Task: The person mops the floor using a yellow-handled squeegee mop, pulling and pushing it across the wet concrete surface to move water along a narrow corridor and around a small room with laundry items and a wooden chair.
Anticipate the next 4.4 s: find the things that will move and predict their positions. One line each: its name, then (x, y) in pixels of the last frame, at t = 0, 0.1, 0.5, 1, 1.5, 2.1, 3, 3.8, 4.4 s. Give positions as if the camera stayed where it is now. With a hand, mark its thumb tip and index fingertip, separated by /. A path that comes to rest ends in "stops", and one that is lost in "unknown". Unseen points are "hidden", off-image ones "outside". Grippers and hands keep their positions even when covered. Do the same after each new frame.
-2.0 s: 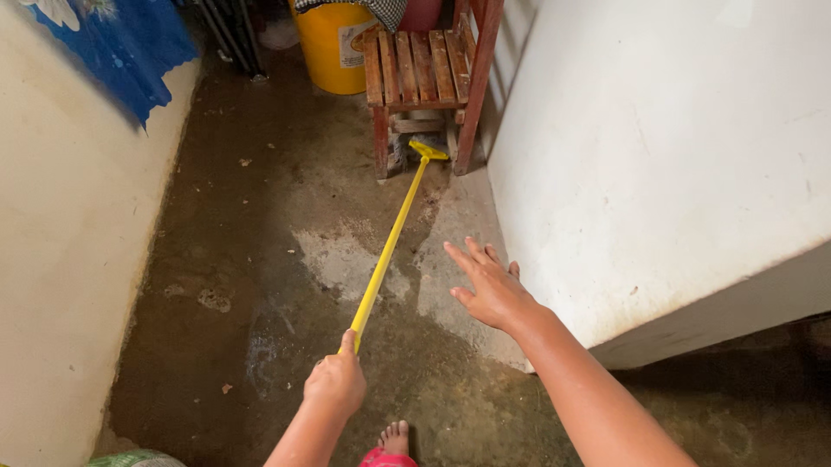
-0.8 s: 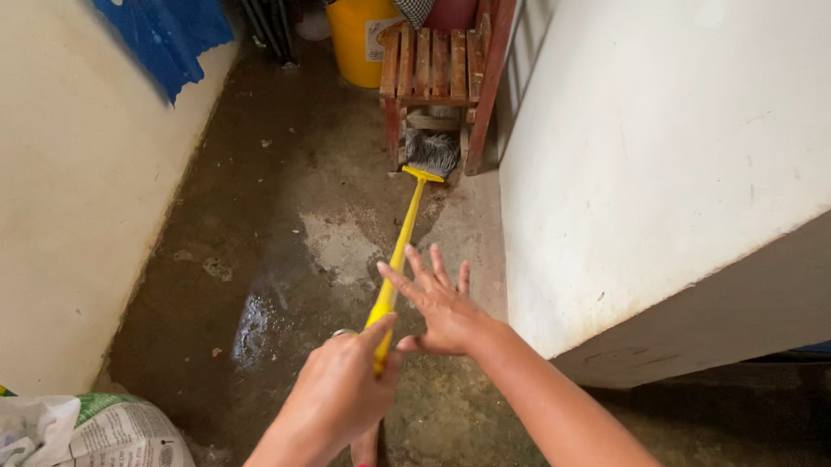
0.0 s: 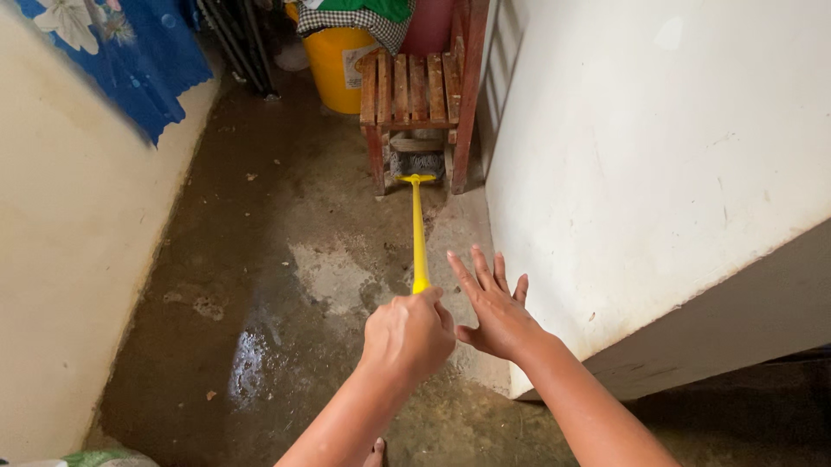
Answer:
yellow-handled string mop: (419, 233) (413, 224) (406, 226) (400, 218) (400, 220) (400, 230) (425, 241) (427, 247) (420, 238)
left hand: (437, 311)/(436, 301) (426, 300)/(426, 292) (419, 321)/(415, 297) (403, 305)/(401, 284) (406, 307)/(404, 285) (411, 312)/(411, 300) (428, 315)/(426, 298) (432, 325)/(429, 307) (426, 324)/(425, 310)

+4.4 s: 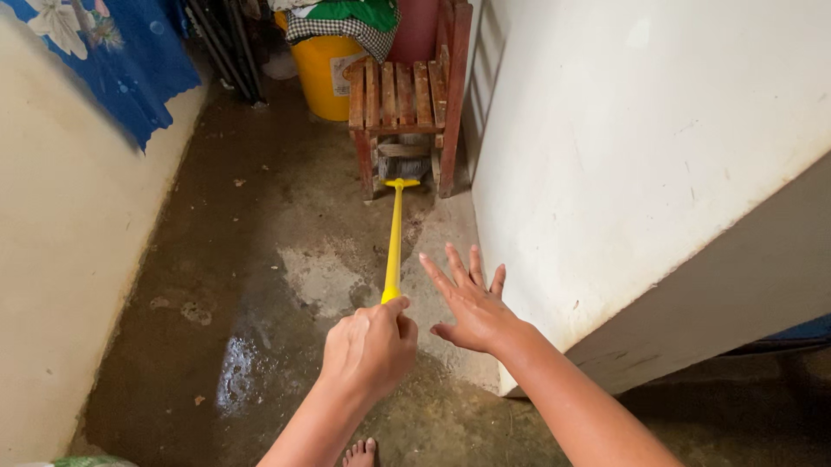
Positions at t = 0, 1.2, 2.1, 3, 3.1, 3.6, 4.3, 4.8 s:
yellow-handled string mop: (395, 237) (392, 221) (396, 234) (394, 259) (391, 254) (381, 263) (373, 256) (374, 259)
left hand: (400, 320)/(400, 308) (407, 296)/(400, 281) (409, 303)/(394, 285) (462, 362)/(473, 347) (447, 353)/(456, 345) (403, 353)/(413, 349) (374, 348)/(382, 346) (357, 326)/(365, 323)
right hand: (435, 334)/(422, 258) (440, 328)/(431, 253) (431, 340)/(410, 266) (393, 324)/(403, 332) (388, 324)/(404, 330) (357, 332)/(386, 330) (341, 333)/(364, 328) (334, 324)/(357, 316)

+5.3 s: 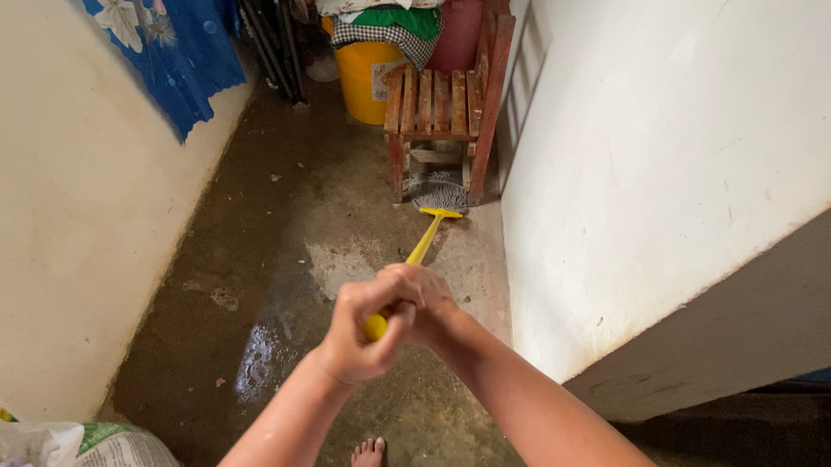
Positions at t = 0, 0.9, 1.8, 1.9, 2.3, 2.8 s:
yellow-handled string mop: (421, 248) (431, 285) (441, 285) (437, 271) (390, 257) (351, 284)
left hand: (400, 308)/(410, 312) (352, 395)/(367, 384) (401, 419)/(412, 416) (404, 416)/(414, 415) (295, 340)/(308, 329) (231, 405)/(230, 405)
right hand: (372, 306)/(393, 307) (339, 342)/(364, 349) (379, 364)/(399, 367) (385, 363)/(402, 365) (320, 321)/(338, 322) (279, 350)/(299, 358)

